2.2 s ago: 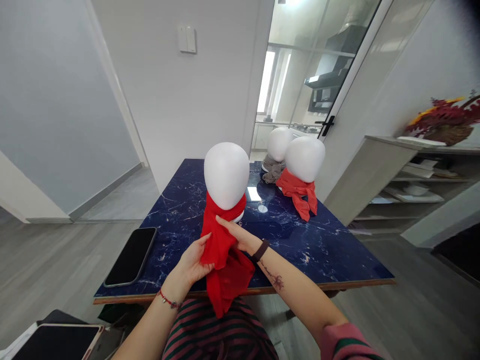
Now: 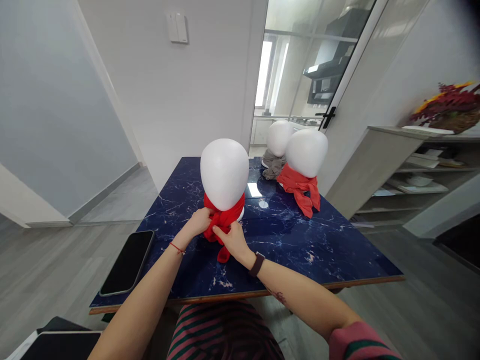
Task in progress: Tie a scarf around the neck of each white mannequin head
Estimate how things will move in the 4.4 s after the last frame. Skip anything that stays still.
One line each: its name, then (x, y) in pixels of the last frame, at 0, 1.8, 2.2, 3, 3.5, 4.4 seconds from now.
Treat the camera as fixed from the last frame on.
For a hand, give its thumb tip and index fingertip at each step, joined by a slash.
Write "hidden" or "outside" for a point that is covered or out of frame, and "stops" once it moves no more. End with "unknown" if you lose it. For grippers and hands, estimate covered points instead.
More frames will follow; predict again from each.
bright red scarf: (221, 222) (222, 227) (220, 223) (220, 216) (232, 234) (233, 241)
left hand: (214, 223)/(217, 223) (212, 228)/(209, 221) (196, 225)/(196, 228) (183, 224)/(185, 218) (245, 247)/(245, 238) (210, 214)/(207, 207)
right hand: (214, 226)/(218, 229) (230, 212)/(228, 219) (227, 223)/(235, 218) (235, 217)/(244, 210) (230, 219)/(232, 220) (250, 204)/(245, 202)

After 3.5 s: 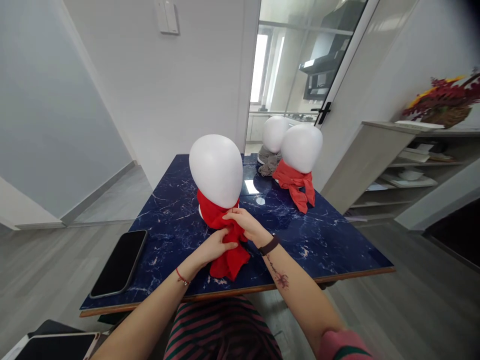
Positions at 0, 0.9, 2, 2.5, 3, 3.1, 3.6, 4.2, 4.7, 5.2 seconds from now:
white mannequin head: (216, 173) (216, 172) (361, 166) (344, 170) (335, 173) (334, 173) (346, 176) stops
bright red scarf: (227, 232) (228, 239) (316, 225) (328, 228) (336, 230) (337, 231) (335, 227) stops
left hand: (239, 244)/(239, 235) (204, 212)/(201, 205) (332, 263)/(289, 224) (292, 260)/(295, 232) (247, 219)/(247, 205) (243, 220)/(242, 207) (237, 216)/(235, 207) (240, 279)/(242, 255) (235, 291)/(232, 265) (234, 296)/(229, 269)
right hand: (224, 217)/(226, 217) (245, 201)/(240, 199) (334, 219)/(326, 213) unknown

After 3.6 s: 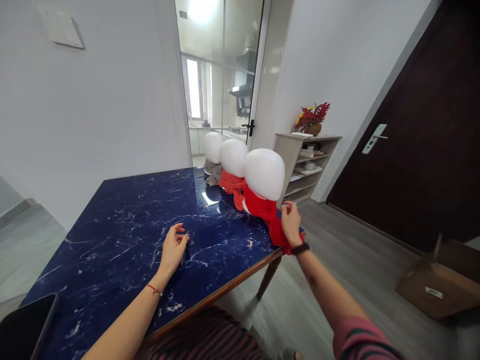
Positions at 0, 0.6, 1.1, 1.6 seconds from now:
left hand: (187, 234)/(184, 225) (194, 296)/(193, 271) (191, 312)/(186, 286) (190, 318)/(183, 292)
right hand: (280, 209)/(279, 205) (193, 312)/(193, 285) (191, 311)/(191, 287) (192, 315)/(193, 290)

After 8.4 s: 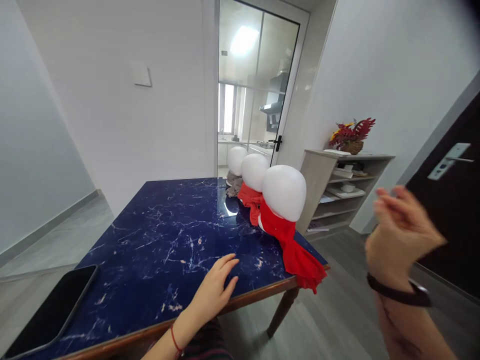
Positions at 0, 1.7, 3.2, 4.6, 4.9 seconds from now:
white mannequin head: (283, 195) (225, 183) (191, 185) stops
bright red scarf: (290, 243) (220, 238) (192, 232) (195, 227) (194, 225)
left hand: (235, 277)/(241, 261) (202, 222)/(203, 209) (176, 222)/(180, 218) (185, 225)/(186, 222) (180, 229)/(183, 226)

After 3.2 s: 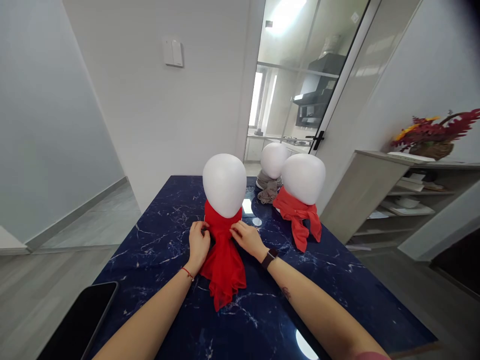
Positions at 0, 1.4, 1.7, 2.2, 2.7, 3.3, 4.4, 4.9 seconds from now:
bright red scarf: (223, 245) (225, 238) (224, 236) (222, 232) (218, 233) (219, 231) (219, 234) (224, 237)
left hand: (205, 232)/(210, 228) (215, 238)/(217, 234) (210, 242)/(215, 240) (205, 251)/(207, 246) (196, 230)/(208, 231) (186, 228)/(193, 230) (189, 233)/(188, 223) (190, 227)/(180, 215)
right hand: (233, 228)/(231, 228) (230, 240)/(226, 235) (234, 233)/(232, 231) (238, 231)/(235, 229) (240, 228)/(236, 226) (252, 220)/(249, 219) (265, 221)/(266, 216) (271, 211)/(266, 219)

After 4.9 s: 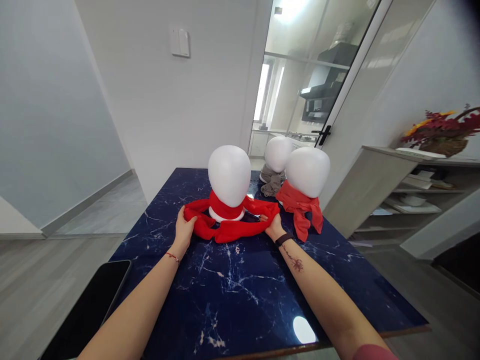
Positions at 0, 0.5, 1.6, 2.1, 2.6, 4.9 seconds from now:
bright red scarf: (227, 226) (231, 216) (210, 143) (285, 236) (258, 207) (186, 214)
left hand: (195, 216)/(185, 204) (205, 215)/(200, 207) (228, 223)/(213, 203) (228, 223)/(213, 203) (227, 219)/(212, 203) unknown
right hand: (273, 202)/(269, 210) (274, 203)/(268, 205) (224, 106)/(213, 106) (314, 182)/(304, 181) (266, 191)/(262, 192) (240, 151)/(235, 151)

